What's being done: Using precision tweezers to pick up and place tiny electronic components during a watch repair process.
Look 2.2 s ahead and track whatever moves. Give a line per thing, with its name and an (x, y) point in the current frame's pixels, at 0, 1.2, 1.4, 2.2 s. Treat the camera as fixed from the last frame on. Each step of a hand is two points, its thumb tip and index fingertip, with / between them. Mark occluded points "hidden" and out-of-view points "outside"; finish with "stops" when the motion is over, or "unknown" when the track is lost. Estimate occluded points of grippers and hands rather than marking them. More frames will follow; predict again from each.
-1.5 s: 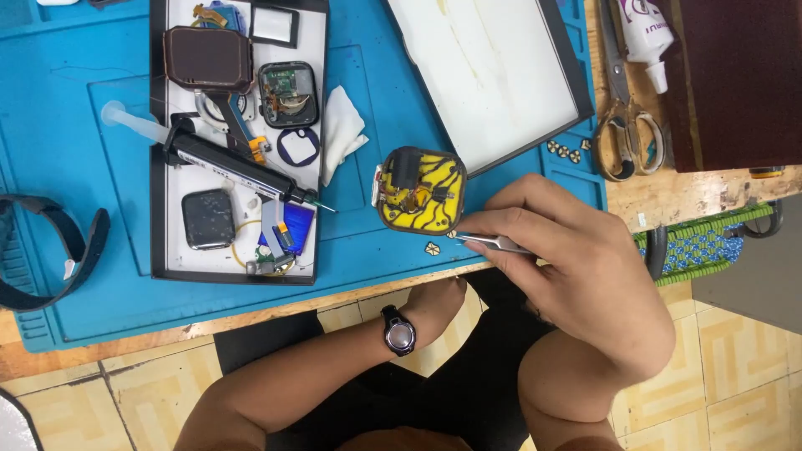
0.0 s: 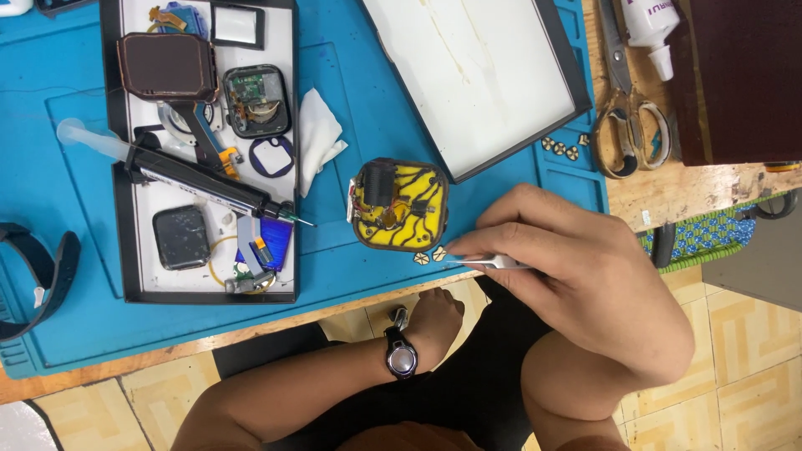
metal precision tweezers: (516, 262) hidden hidden outside
left hand: (436, 335)/(447, 309) outside outside outside
right hand: (481, 257)/(457, 249) outside outside outside

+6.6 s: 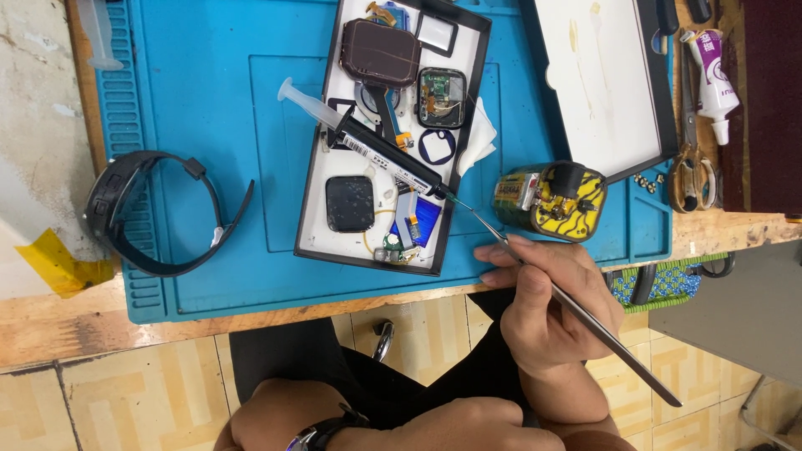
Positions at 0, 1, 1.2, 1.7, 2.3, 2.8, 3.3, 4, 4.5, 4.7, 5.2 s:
metal precision tweezers: (566, 302) (569, 304) (569, 303) (568, 305) (623, 319) outside outside outside outside outside outside
yellow and black patterned UV lamp: (555, 200) (555, 200) (555, 200) (555, 200) (555, 200) (555, 200) (567, 188) (577, 206) (534, 158) (532, 173) (532, 173)
right hand: (534, 269)/(519, 245) (541, 271)/(524, 245) (540, 270)/(525, 246) (537, 272)/(522, 249) (591, 283)/(555, 258) outside outside outside outside outside outside

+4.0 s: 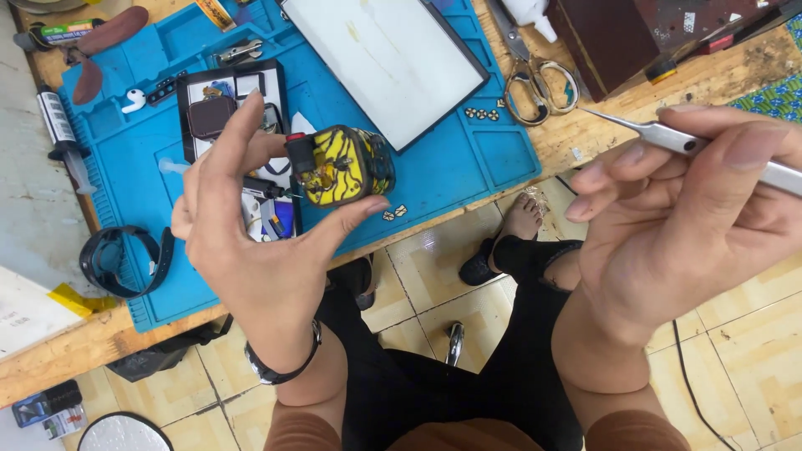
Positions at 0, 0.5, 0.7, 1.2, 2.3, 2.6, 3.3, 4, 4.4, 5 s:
metal precision tweezers: (727, 155) (715, 158) (713, 157) (571, 170) (466, 175) (466, 174) (470, 173) (473, 177) (471, 185) (465, 182)
yellow and black patterned UV lamp: (342, 167) (335, 140) (363, 165) stops
left hand: (385, 190)/(253, 110) (372, 152)/(280, 96) (366, 153)/(287, 94) (394, 285)/(373, 276) (398, 218)/(405, 213) (395, 219)/(404, 213) (386, 220)/(404, 212) (390, 225)/(406, 210) (408, 226)/(409, 212) (407, 229)/(408, 217)
right hand: (762, 135)/(670, 124) (702, 120)/(620, 126) (690, 125)/(608, 137) (517, 179)/(514, 162) (438, 171)/(436, 174) (437, 172)/(435, 175) (439, 170)/(435, 174) (440, 174)/(436, 179) (442, 182)/(438, 186) (431, 181)/(431, 181)

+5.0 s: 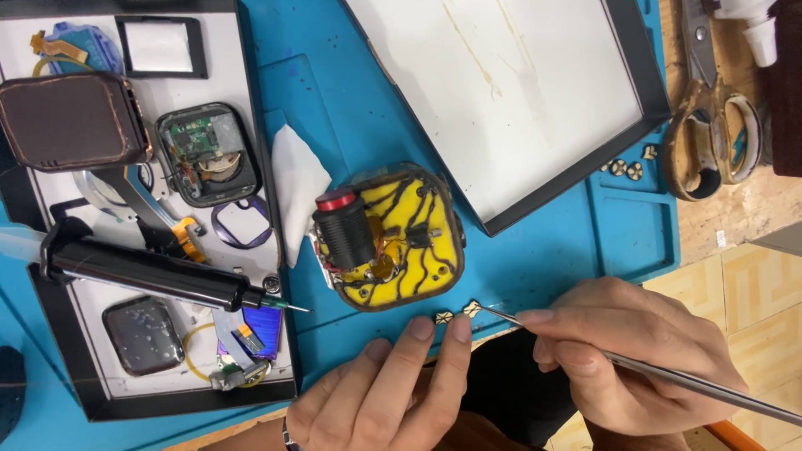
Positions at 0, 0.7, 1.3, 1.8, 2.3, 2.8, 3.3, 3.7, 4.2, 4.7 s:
metal precision tweezers: (642, 367) (631, 361) (626, 360) stops
right hand: (561, 338)/(535, 308) (555, 329)/(526, 307) (551, 329)/(524, 311) stops

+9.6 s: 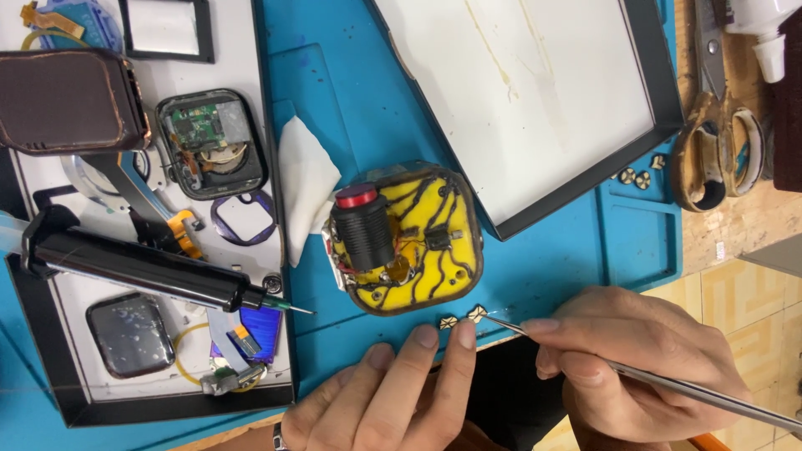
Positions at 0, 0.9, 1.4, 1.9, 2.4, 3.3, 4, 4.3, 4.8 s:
metal precision tweezers: (642, 375) (648, 373) outside hidden hidden outside outside outside outside
left hand: (472, 345)/(469, 336) (467, 342)/(469, 335) (444, 401)/(472, 377) unknown
right hand: (564, 343)/(534, 322) (579, 341)/(538, 318) (736, 373)/(648, 343) unknown

